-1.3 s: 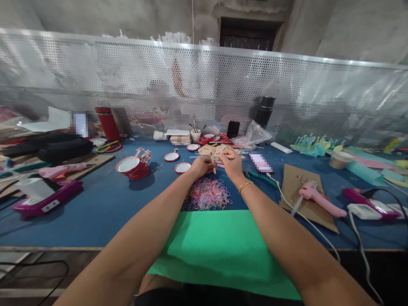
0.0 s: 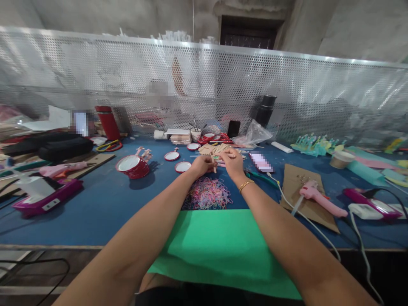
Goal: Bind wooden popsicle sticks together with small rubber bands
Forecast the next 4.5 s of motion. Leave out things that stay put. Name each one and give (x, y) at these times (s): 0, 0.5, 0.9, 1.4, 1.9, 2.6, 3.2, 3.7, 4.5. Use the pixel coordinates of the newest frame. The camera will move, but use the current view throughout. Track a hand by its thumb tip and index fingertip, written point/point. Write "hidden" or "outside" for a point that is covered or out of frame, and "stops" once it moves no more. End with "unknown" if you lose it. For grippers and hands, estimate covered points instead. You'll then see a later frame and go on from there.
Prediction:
right hand: (222, 154)/(221, 156) (222, 153)/(221, 156) (222, 153)/(221, 155) (221, 154)/(221, 157) (222, 153)/(221, 155) (223, 153)/(221, 155) (221, 154)/(220, 156) (222, 153)/(221, 155) (216, 159)/(218, 152)

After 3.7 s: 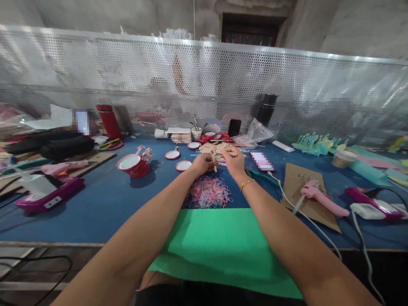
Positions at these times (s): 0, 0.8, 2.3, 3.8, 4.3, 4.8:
right hand: (223, 152)/(222, 153) (216, 158)/(218, 151) (221, 151)/(218, 151) stops

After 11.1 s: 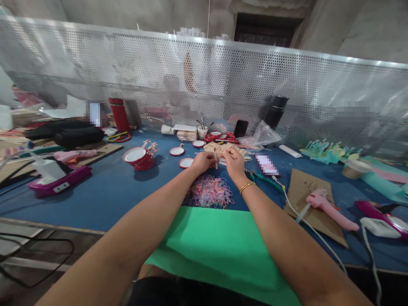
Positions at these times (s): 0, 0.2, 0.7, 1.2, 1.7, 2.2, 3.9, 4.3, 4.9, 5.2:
wooden popsicle stick bundle: (216, 161) (216, 161) (216, 161) (216, 161) (216, 161) (214, 160) (188, 136) (186, 135) (193, 142) (188, 137)
left hand: (219, 161)/(215, 163) (220, 161)/(216, 164) (220, 160)/(215, 164) (220, 160)/(215, 163) (221, 160)/(216, 163) (216, 160)/(213, 162) (193, 142)/(192, 139) (191, 139)/(192, 140) (197, 145)/(200, 146) (194, 142)/(195, 142)
right hand: (224, 151)/(222, 154) (225, 151)/(222, 154) (224, 152)/(221, 154) (225, 151)/(222, 153) (229, 149)/(226, 151) (233, 148)/(229, 149) unknown

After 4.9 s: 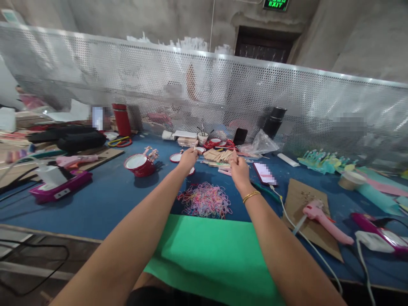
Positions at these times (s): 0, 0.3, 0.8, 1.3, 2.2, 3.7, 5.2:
wooden popsicle stick bundle: (194, 150) (189, 144) (204, 155) (206, 157) (208, 161) (204, 155) (205, 153)
pink stick: (235, 155) (238, 154) (236, 153) (237, 161) (227, 168) (216, 163) (226, 171)
left hand: (198, 152)/(200, 154) (195, 150)/(196, 150) (208, 158)/(209, 161) unknown
right hand: (232, 160)/(231, 163) (237, 155)/(234, 162) (236, 156)/(232, 162) (237, 165)/(236, 167) (232, 172)/(233, 171) (221, 165)/(218, 168) (228, 171)/(228, 171)

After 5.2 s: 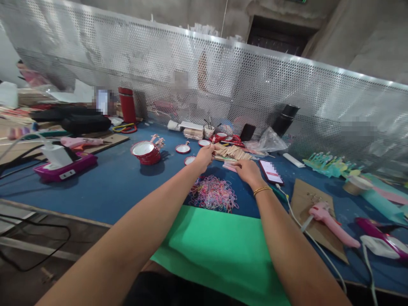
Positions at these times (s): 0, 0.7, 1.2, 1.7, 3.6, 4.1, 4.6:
wooden popsicle stick bundle: (212, 145) (216, 155) (216, 157) (216, 151) (213, 152) (217, 160) (218, 162)
pink stick: (231, 166) (233, 164) hidden hidden (230, 158) (241, 150) (228, 158)
left hand: (217, 146)/(219, 150) (219, 154)/(223, 155) (225, 156)/(222, 158) (225, 152)/(223, 154) (220, 148)/(219, 152) (222, 160)/(221, 160) (225, 163)/(221, 163)
right hand: (234, 166)/(233, 166) (240, 166)/(236, 165) (239, 165)/(238, 166) (235, 160)/(235, 162) (231, 162)/(231, 163) (242, 153)/(241, 144) (234, 149)/(227, 152)

